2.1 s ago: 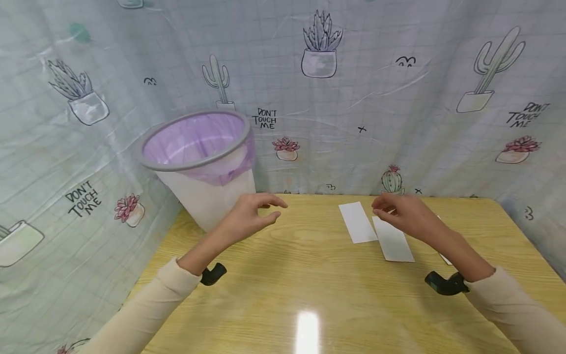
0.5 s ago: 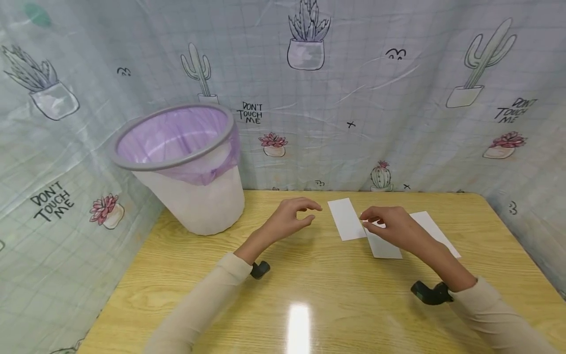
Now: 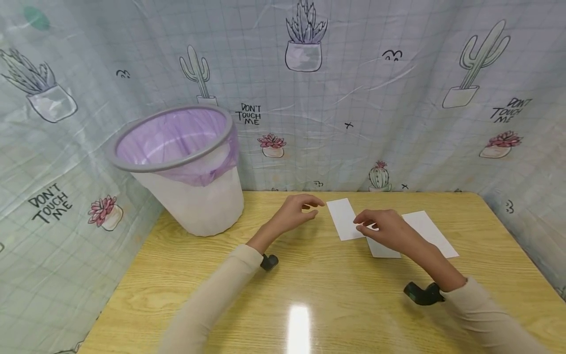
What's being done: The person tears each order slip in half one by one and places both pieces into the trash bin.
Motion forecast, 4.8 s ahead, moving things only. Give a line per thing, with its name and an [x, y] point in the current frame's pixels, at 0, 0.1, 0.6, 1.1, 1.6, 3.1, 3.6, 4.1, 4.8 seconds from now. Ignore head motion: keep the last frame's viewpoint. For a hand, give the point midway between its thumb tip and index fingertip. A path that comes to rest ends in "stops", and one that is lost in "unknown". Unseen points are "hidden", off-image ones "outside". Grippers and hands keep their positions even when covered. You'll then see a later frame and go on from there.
white paper order slip: [344, 218] [344, 218] [344, 218] [342, 218] [335, 223] [335, 219] [331, 215] [330, 203] [333, 203]
left hand: [319, 208] [321, 208] [327, 204] [331, 209] [322, 226] [329, 221] [325, 209] [323, 194] [327, 194]
right hand: [354, 227] [353, 228] [350, 229] [342, 225] [340, 230] [338, 223] [339, 210] [339, 196] [342, 193]

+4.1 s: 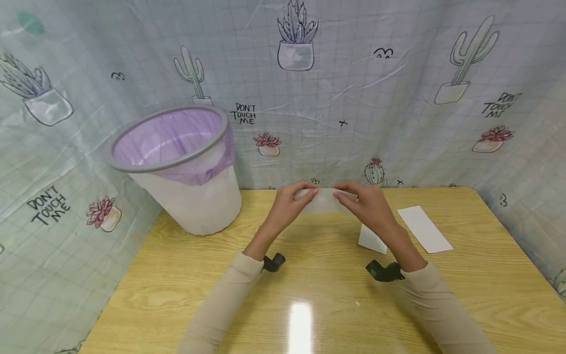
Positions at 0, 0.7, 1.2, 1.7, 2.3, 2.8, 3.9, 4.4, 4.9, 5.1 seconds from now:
white paper order slip: [324, 201] [326, 200] [327, 201] [326, 203] [325, 205] [326, 205] [324, 205] [322, 206] [293, 200] [279, 198]
left hand: [318, 191] [320, 191] [319, 190] [318, 189] [316, 190] [308, 193] [300, 194] [298, 193] [280, 189] [266, 188]
right hand: [333, 193] [335, 190] [336, 191] [333, 190] [334, 191] [340, 195] [342, 194] [340, 193] [352, 189] [363, 187]

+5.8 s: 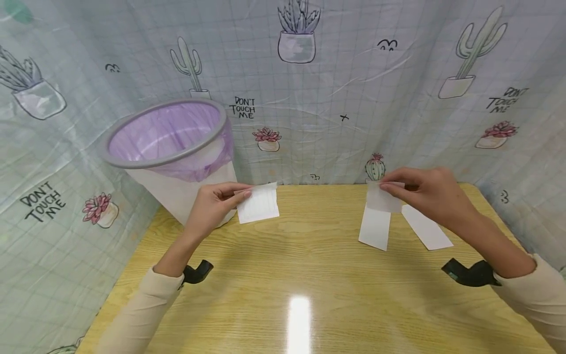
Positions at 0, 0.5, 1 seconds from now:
torn half of white order slip: [384, 197] [400, 189] hidden

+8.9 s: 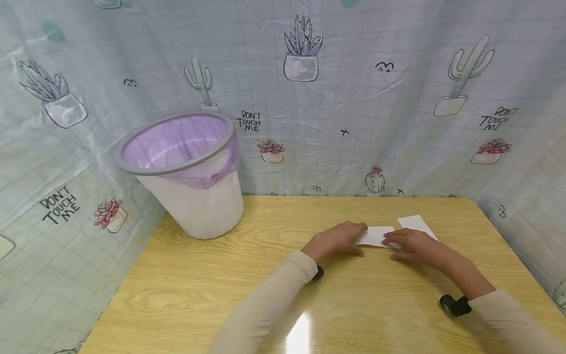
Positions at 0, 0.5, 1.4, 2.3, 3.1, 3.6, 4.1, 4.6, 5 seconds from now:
white paper order slip: [376, 236] [378, 239] [367, 230] [363, 222] [358, 222] [359, 220] [355, 215] stops
left hand: [365, 245] [364, 243] [362, 231] [358, 214] [352, 208] [353, 206] [349, 201] [347, 201] [341, 201]
right hand: [387, 251] [386, 250] [374, 232] [367, 215] [360, 210] [362, 208] [360, 203] [368, 202] [368, 202]

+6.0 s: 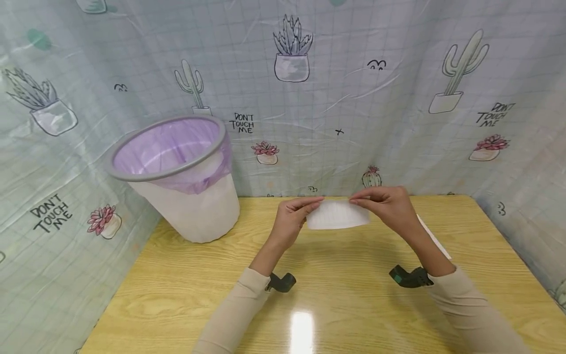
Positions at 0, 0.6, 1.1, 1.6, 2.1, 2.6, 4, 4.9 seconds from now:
white paper order slip: [338, 214] [332, 208] [331, 208] [331, 206] [357, 200] [362, 198] hidden [301, 145]
torn half of white order slip: hidden hidden hidden hidden [293, 204] [280, 205] [243, 166] [212, 131]
left hand: [318, 202] [306, 196] [305, 195] [304, 195] [285, 193] [274, 191] [241, 152] [208, 115]
right hand: [353, 201] [348, 197] [348, 195] [349, 193] [364, 187] [367, 186] unknown

